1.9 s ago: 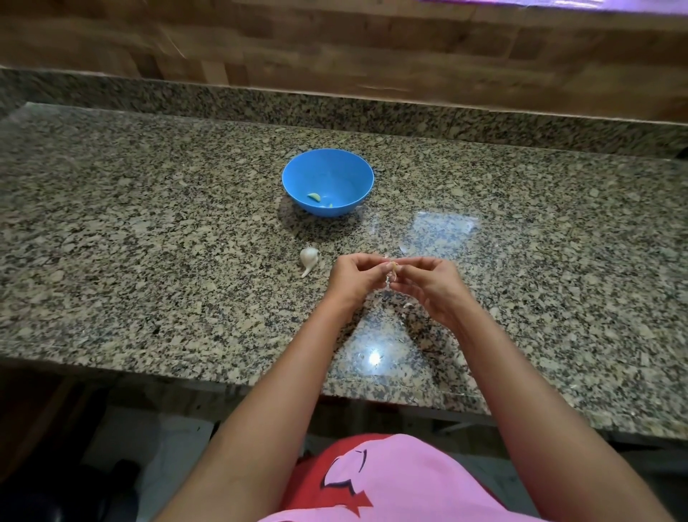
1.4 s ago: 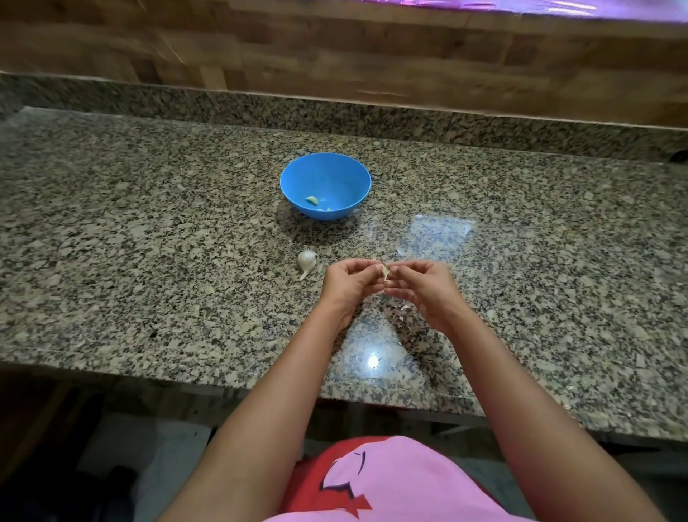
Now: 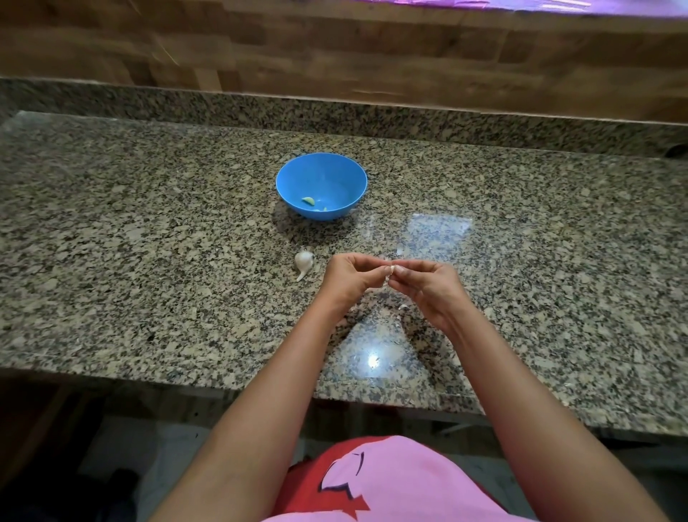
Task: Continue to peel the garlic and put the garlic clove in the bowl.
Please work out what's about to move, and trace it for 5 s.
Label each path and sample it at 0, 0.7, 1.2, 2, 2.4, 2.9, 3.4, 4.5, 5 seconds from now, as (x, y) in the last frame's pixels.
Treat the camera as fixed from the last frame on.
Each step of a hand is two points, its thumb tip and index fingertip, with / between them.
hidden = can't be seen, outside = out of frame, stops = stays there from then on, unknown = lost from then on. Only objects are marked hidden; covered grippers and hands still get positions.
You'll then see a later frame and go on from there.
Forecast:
right hand: (394, 272)/(392, 267) (392, 267)/(393, 262) (399, 264)/(401, 256) (393, 273)/(395, 268) stops

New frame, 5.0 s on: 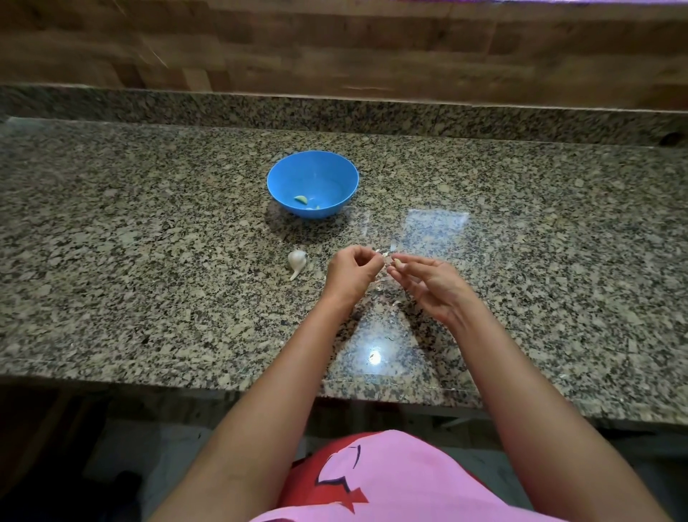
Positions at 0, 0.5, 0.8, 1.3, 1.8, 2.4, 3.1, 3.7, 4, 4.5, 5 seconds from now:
small garlic clove: (397, 263) (397, 264) (346, 253) (320, 254) stops
garlic skin scraps: (381, 254) hidden hidden hidden hidden hidden (342, 291) (346, 308) (331, 307) (354, 315) (356, 320)
left hand: (383, 258)/(381, 261) (375, 270)/(372, 266) (322, 264)/(327, 259) (313, 273)/(319, 265) (407, 292)/(361, 250) (403, 289)/(402, 267) (341, 304)/(338, 293) (347, 313)/(345, 304) (330, 314)/(329, 303) (355, 319)/(354, 309) (355, 324)/(355, 314)
right hand: (398, 268)/(390, 260) (396, 271)/(401, 261) (345, 259)/(356, 244) (335, 248)/(339, 237) (418, 243)/(411, 246) (423, 257)/(417, 262) (357, 311)/(365, 268) (390, 338)/(376, 327) (356, 303)/(342, 299) (399, 342)/(374, 334) (407, 347)/(392, 342)

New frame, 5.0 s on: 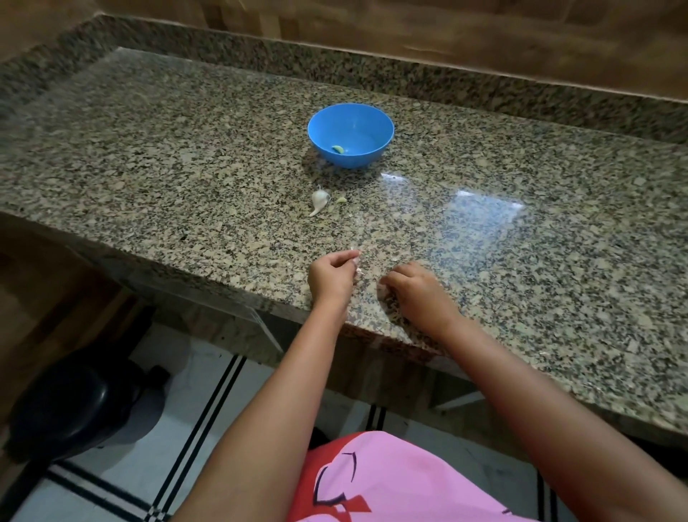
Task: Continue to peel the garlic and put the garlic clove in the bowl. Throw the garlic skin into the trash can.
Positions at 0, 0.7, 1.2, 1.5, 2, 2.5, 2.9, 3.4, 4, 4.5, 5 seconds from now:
garlic skin scraps: (357, 259) (74, 276) outside outside hidden hidden hidden hidden hidden hidden hidden
left hand: (355, 262)/(357, 254) (71, 273)/(62, 266) outside outside unknown
right hand: (398, 293)/(385, 286) (77, 252)/(93, 230) outside outside (23, 375)/(30, 387) (47, 385)/(49, 394) (33, 384)/(30, 389) (26, 380)/(47, 380) outside (196, 159)/(198, 147) (370, 182)/(377, 179)

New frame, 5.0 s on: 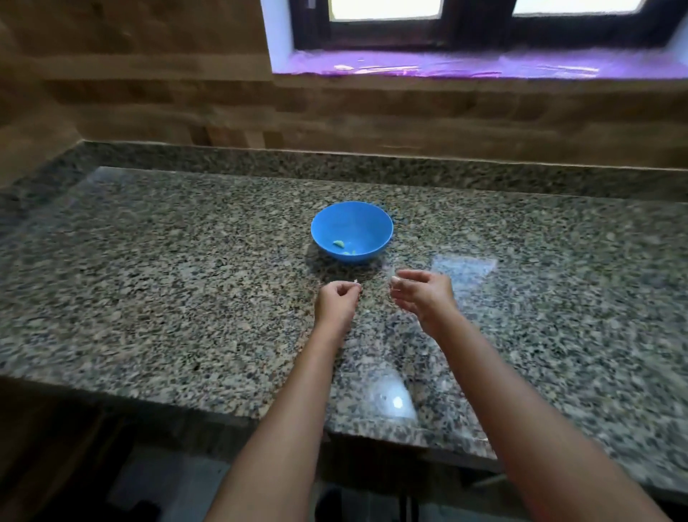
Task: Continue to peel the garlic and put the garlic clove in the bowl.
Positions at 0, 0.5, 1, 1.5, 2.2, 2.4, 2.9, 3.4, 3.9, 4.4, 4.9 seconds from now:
white garlic bulb: (335, 299) (335, 299) (335, 299) (334, 298) (350, 290) (354, 286) (351, 288) (352, 284) (356, 288) (361, 290) (360, 294)
left hand: (360, 290)/(364, 293) (357, 287)/(353, 285) (343, 233)/(340, 229) (340, 301)/(333, 289) (350, 288)/(352, 282) (350, 284)/(354, 278) (352, 283)/(350, 277) (356, 284)/(356, 277) (359, 287)/(360, 281) (361, 287)/(362, 285) (362, 292)/(359, 289)
right hand: (389, 281)/(394, 276) (397, 279)/(390, 271) (386, 265)/(384, 259) (361, 299)/(359, 289) (353, 292)/(357, 286) (361, 290)/(361, 281) (358, 286)/(362, 276) (349, 285)/(356, 287) (352, 290)/(361, 291) (357, 294)/(364, 293) (373, 298)/(368, 301)

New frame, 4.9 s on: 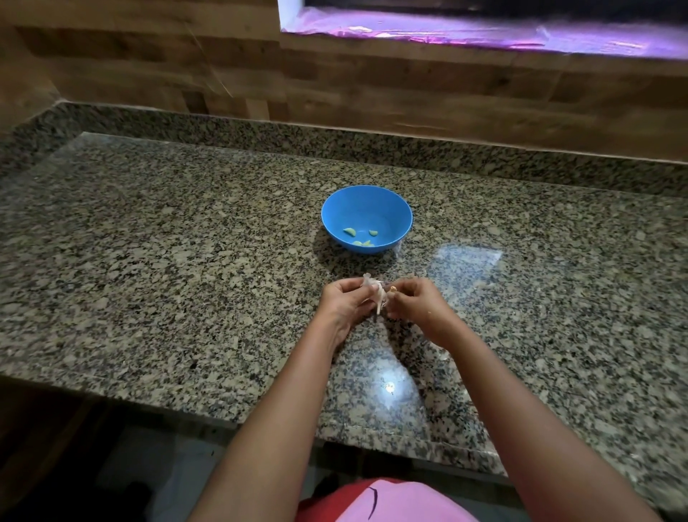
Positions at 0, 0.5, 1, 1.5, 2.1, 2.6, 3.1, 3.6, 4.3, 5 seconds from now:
white garlic bulb: (375, 291) (365, 290) (356, 290) stops
small garlic clove: (392, 292) (401, 290) (412, 295) (422, 317) (419, 316) (433, 304) (435, 305) (441, 318) stops
left hand: (377, 288)/(374, 285) (370, 278)/(353, 261) (412, 292)/(406, 292) (405, 309)/(411, 305) (399, 310)/(401, 301) (406, 307)/(409, 295) (406, 306)/(416, 295) (407, 304)/(415, 297) (412, 317)/(412, 299) (413, 317)/(415, 305)
right hand: (388, 295)/(382, 299) (398, 293)/(395, 288) (415, 301)/(410, 294) (440, 318)/(431, 312) (418, 317)/(418, 316) (430, 306)/(432, 306) (436, 300)/(439, 311) (437, 320)/(440, 323) (441, 318)/(442, 316) (438, 320)/(437, 323)

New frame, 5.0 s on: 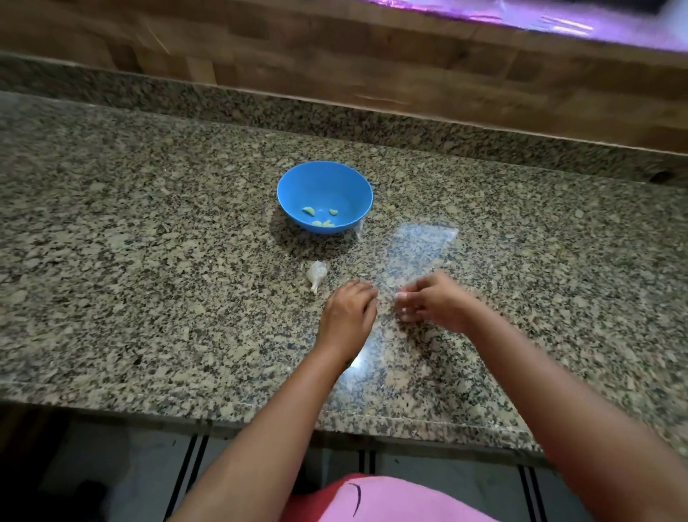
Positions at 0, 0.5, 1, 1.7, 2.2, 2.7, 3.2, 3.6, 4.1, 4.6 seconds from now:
small garlic clove: (399, 298) (402, 285) (403, 284) (399, 295) (393, 292) (395, 290) (404, 291) (392, 290) stops
left hand: (374, 297)/(376, 285) (398, 286)/(397, 283) (404, 286)/(400, 283) (381, 301)/(391, 298) (393, 292)/(393, 294) (394, 285)/(388, 289) (367, 280)/(370, 285) (386, 291)/(386, 292) (388, 293)/(390, 294) (397, 289)/(390, 292)
right hand: (398, 300)/(397, 302) (405, 289)/(400, 291) (406, 291)/(400, 289) (404, 292)/(396, 291) (395, 295)/(393, 290) (396, 294)/(391, 288) (408, 291)/(409, 288) (393, 294)/(395, 286) stops

